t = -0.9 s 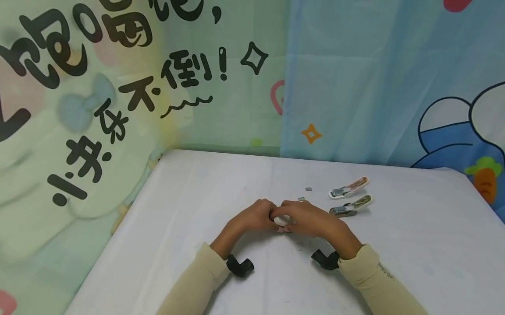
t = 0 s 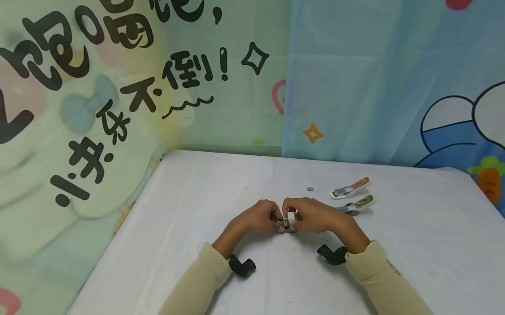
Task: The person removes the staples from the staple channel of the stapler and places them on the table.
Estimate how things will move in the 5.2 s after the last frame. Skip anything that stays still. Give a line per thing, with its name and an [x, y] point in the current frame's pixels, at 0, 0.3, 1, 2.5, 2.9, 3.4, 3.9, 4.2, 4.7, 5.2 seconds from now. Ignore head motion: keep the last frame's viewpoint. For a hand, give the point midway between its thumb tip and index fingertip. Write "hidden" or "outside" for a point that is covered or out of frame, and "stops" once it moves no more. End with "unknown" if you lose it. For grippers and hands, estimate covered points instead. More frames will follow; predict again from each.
small white and olive stapler: [287, 222] [289, 222] [295, 223] [289, 226] [288, 226] [296, 224] stops
short silver staple strip: hidden hidden hidden [281, 222] [283, 216] [286, 210] [295, 207] stops
right hand: [297, 219] [299, 219] [314, 220] [295, 220] [295, 219] [300, 210] [308, 207] stops

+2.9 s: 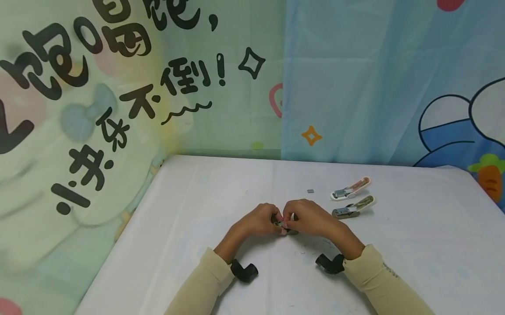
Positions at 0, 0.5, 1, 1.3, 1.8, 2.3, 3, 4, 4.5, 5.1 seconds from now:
small white and olive stapler: [289, 228] [296, 226] [298, 226] [299, 226] [298, 226] [298, 226] [298, 225] [318, 231] [352, 227] [355, 227]
short silver staple strip: [283, 219] [287, 212] [295, 209] stops
left hand: [292, 227] [292, 226] [293, 226] [293, 226] [293, 226] [293, 226] [293, 226] [315, 234] [344, 232] [348, 231]
right hand: [295, 221] [300, 212] [308, 209] [308, 212] [308, 211] [311, 211] [311, 212] [336, 222] [369, 217] [374, 217]

